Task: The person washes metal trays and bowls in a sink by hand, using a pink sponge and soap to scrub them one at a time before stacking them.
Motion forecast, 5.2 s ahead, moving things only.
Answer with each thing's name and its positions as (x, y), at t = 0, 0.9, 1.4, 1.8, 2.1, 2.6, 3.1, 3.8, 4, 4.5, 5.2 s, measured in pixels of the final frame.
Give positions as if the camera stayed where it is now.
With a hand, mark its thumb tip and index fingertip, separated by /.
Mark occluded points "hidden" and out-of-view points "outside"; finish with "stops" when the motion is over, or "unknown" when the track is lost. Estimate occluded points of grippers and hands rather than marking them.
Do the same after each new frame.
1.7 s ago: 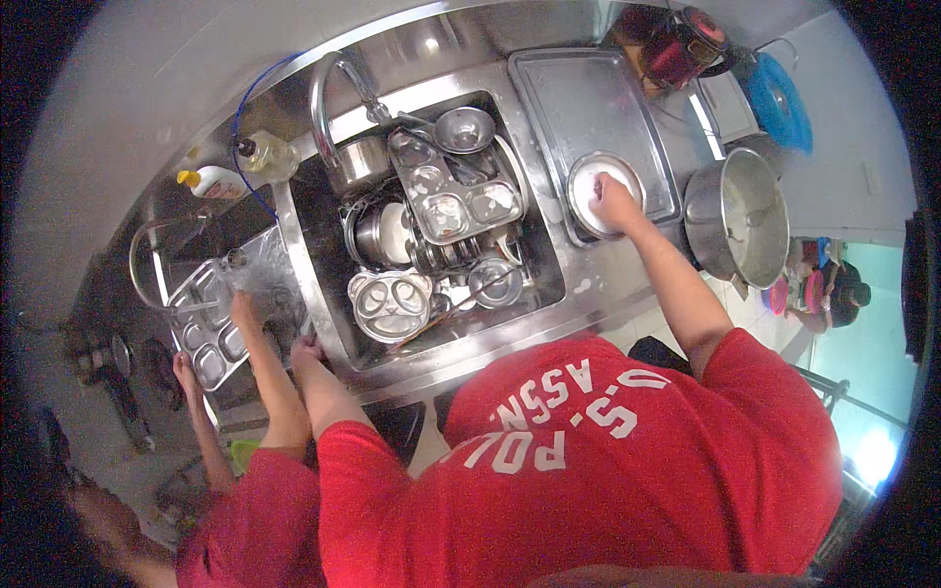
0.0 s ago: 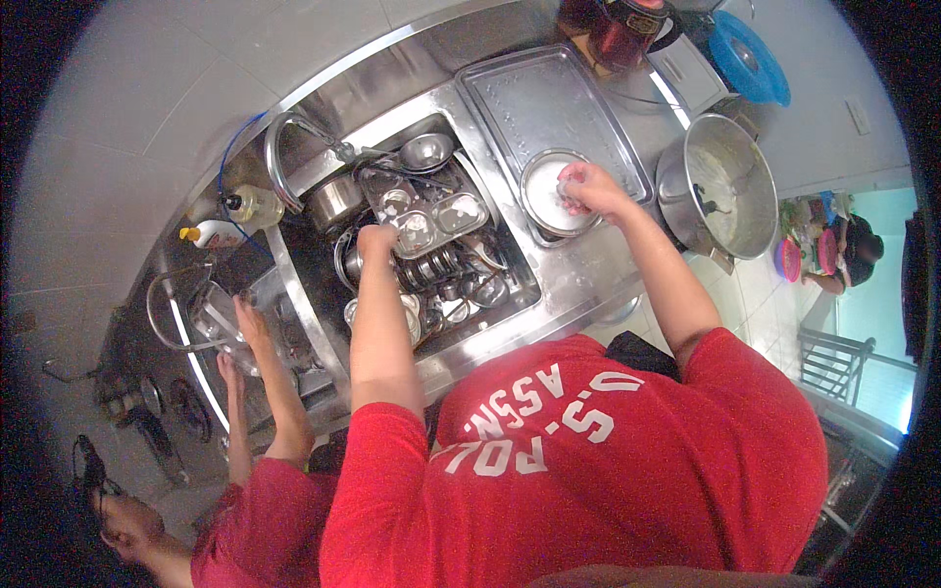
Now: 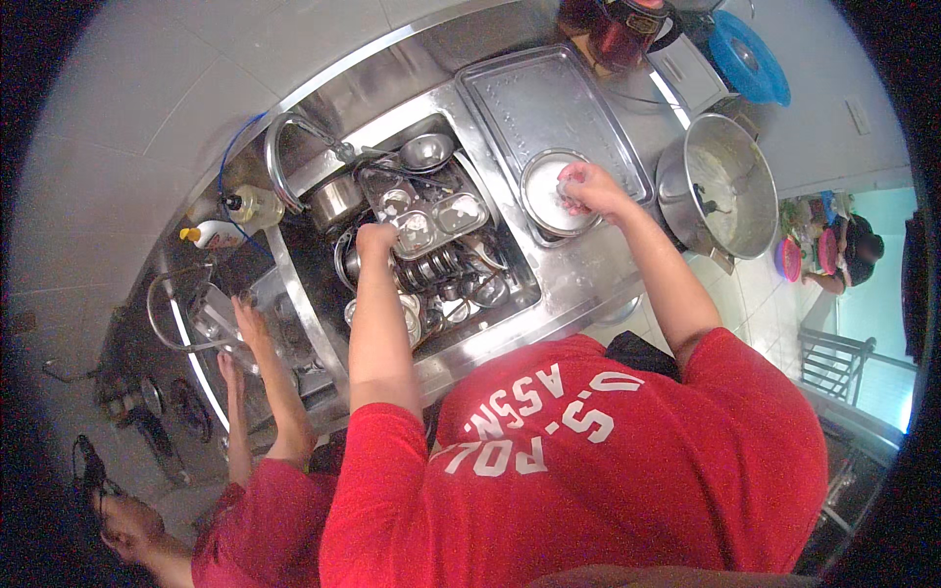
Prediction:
steel compartment tray: (421, 204) (389, 235) (339, 263) (349, 263) (370, 266) (388, 268) (381, 280) (362, 263) (360, 253) (386, 222) (393, 210)
pink sponge: (565, 191) (551, 169) (577, 198) stops
curved chrome faucet: (275, 132) (275, 132) (288, 131) (299, 137) stops
left hand: (387, 231)/(381, 235) (355, 253)/(359, 239) (336, 321)/(327, 299) (350, 322)/(339, 302) (361, 322)/(350, 299) (372, 320)/(367, 293) (363, 332)/(358, 308) (353, 320)/(343, 300) (350, 310)/(340, 292) (364, 245)/(337, 245) (363, 239)/(336, 237)
right hand: (562, 187)/(561, 183) (548, 181)/(549, 168) (356, 147)/(356, 138) (351, 158)/(353, 151) (355, 237)/(337, 214) (366, 255)/(357, 234) (363, 217)/(378, 207) (387, 227)/(393, 235) (386, 218)/(389, 224) (417, 178)/(415, 170) (430, 182)/(429, 168)

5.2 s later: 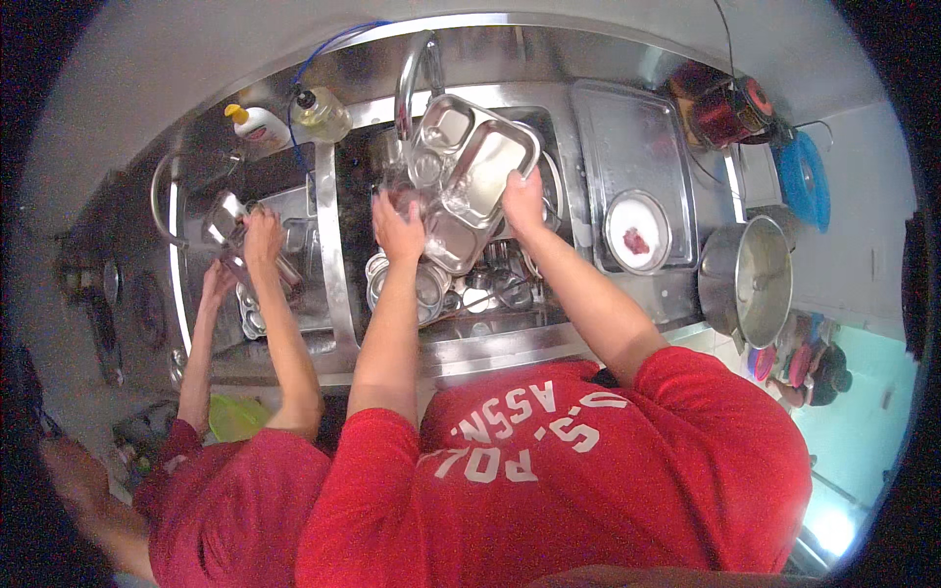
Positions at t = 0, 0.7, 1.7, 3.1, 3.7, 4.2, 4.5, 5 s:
steel compartment tray: (460, 182) (449, 184) (380, 233) (427, 282) (436, 290) (435, 292) (438, 291) (431, 287)
pink sponge: (635, 241) (635, 241) (635, 241) (443, 242) (436, 237) (446, 265) (455, 246) (463, 265)
left hand: (414, 199)/(385, 186) (402, 232)/(401, 218) (362, 311)/(344, 269) (397, 345)/(387, 317) (405, 355)/(397, 328) (406, 355)/(398, 328) (405, 355)/(399, 327) (406, 359)/(398, 335)
right hand: (514, 171)/(515, 157) (477, 190)/(485, 179) (443, 102)/(451, 94) (443, 245)/(445, 238) (438, 235)/(441, 229) (448, 264)/(452, 260) (451, 241)/(458, 238) (462, 274)/(461, 263)

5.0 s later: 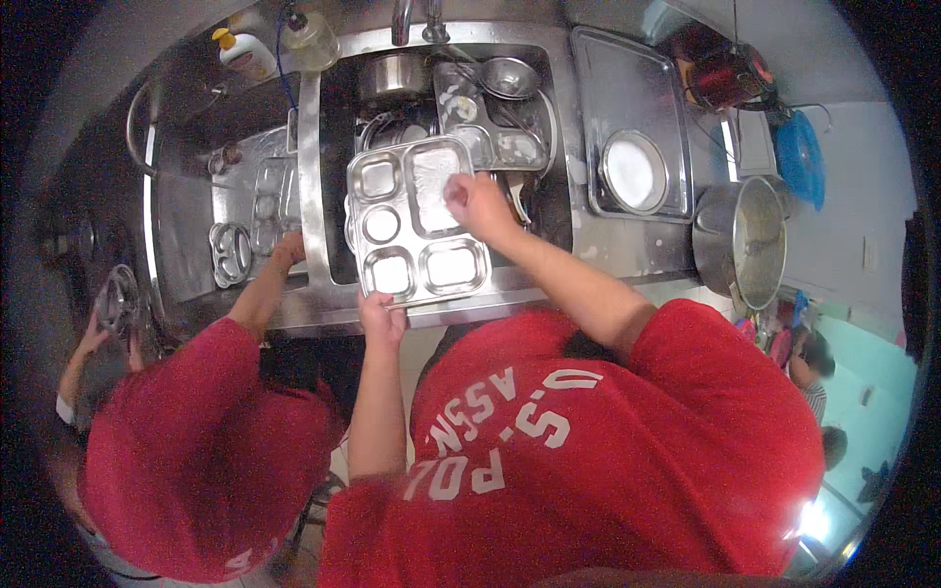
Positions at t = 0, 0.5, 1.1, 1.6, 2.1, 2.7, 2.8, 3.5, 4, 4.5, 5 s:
steel compartment tray: (418, 220) (436, 188) (455, 191) (464, 192) (453, 173) (456, 177) (448, 176) (425, 174) (397, 207) stops
pink sponge: (456, 193) (474, 140) (461, 101) (467, 104) (444, 119) (402, 140) (405, 161) (431, 191) (399, 240) (388, 246) (393, 247)
curved chrome faucet: (401, 18) (401, 18) (401, 18) (401, 18) (401, 18) (401, 18) (401, 18) (401, 18) outside outside outside
left hand: (386, 297)/(379, 272) (393, 204)/(393, 182) (416, 216)/(419, 189) (428, 215)/(432, 187) (422, 200)/(424, 172) (425, 192)/(423, 168) (415, 193)/(416, 167) (393, 192)/(395, 176) (364, 249)/(360, 224) (354, 251)/(354, 228) (356, 246)/(359, 226)
right hand: (453, 204)/(452, 193) (463, 157)/(468, 143) (448, 119)/(448, 106) (456, 124)/(453, 113) (431, 129)/(433, 127) (402, 148)/(394, 138) (410, 172)/(398, 168) (425, 180)/(417, 177) (435, 43)/(439, 37) (490, 7)/(473, 46) (453, 75)/(444, 86)

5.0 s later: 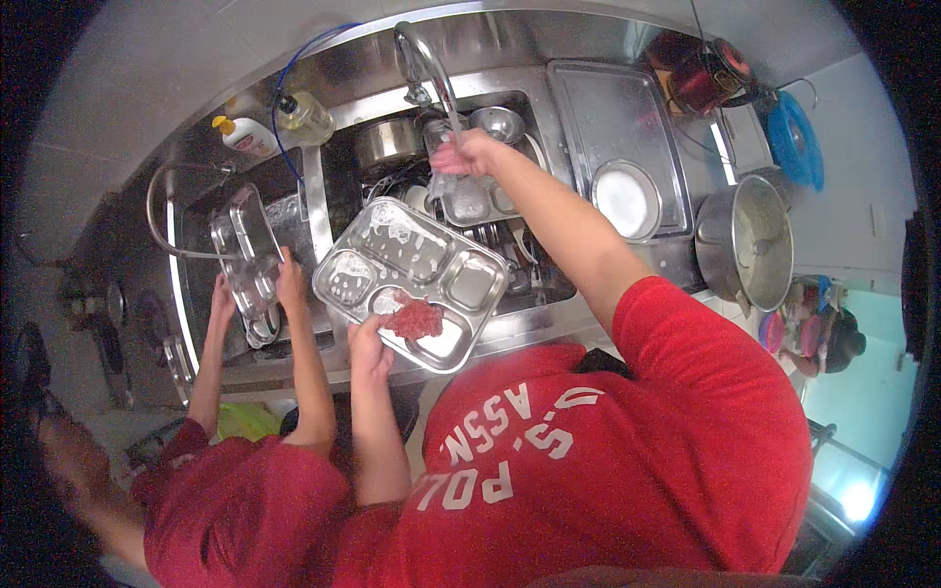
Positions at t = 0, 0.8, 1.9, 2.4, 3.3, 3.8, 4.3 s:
steel compartment tray: (412, 282) (413, 241) (386, 243) (370, 247) (409, 247) (402, 255) (425, 273)
pink sponge: (415, 319) (428, 281) hidden (432, 246) (403, 199) (369, 204) hidden
left hand: (381, 317)/(381, 297) (395, 275)/(389, 258) (387, 268)/(374, 256) (360, 268)/(349, 253) (383, 275)/(379, 261) (380, 282)/(372, 264) (390, 294)/(383, 263)
right hand: (442, 136)/(436, 149) (423, 258)/(413, 249) (437, 305)/(430, 297) (437, 250)/(434, 243) (405, 206)/(401, 195) (383, 219)/(370, 204) (378, 206)/(353, 194)

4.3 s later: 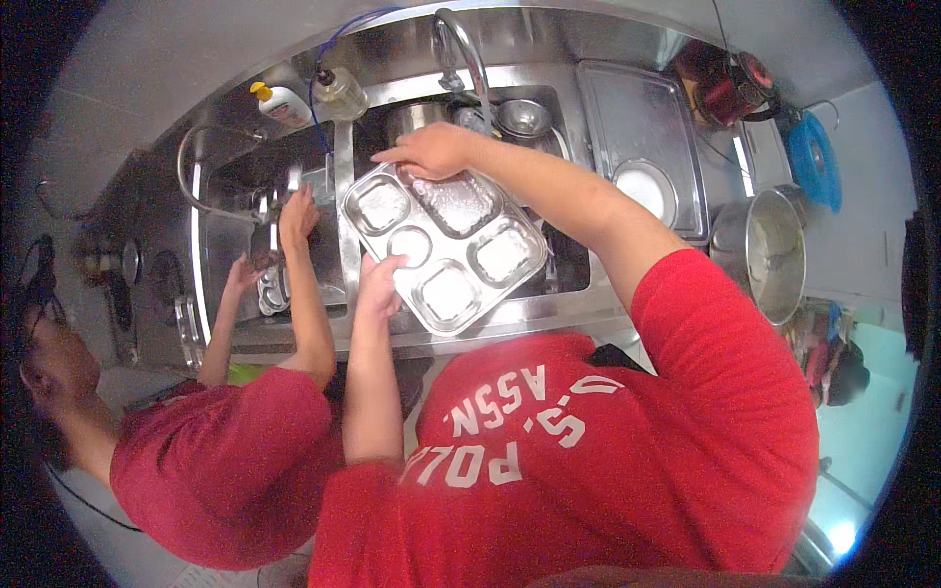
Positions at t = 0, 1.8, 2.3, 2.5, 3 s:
steel compartment tray: (443, 244) (410, 214) (389, 203) (401, 200) (381, 191)
pink sponge: hidden (409, 129) (432, 165) (416, 130) (417, 142)
left hand: (406, 259)/(402, 230) (392, 254)/(389, 234) (377, 242)/(378, 229) (394, 238)/(396, 226) (373, 256)/(373, 232)
right hand: (404, 174)/(382, 160) (396, 140)/(404, 135) (416, 166)/(422, 175) (405, 131)/(412, 134) (403, 149)/(405, 152)

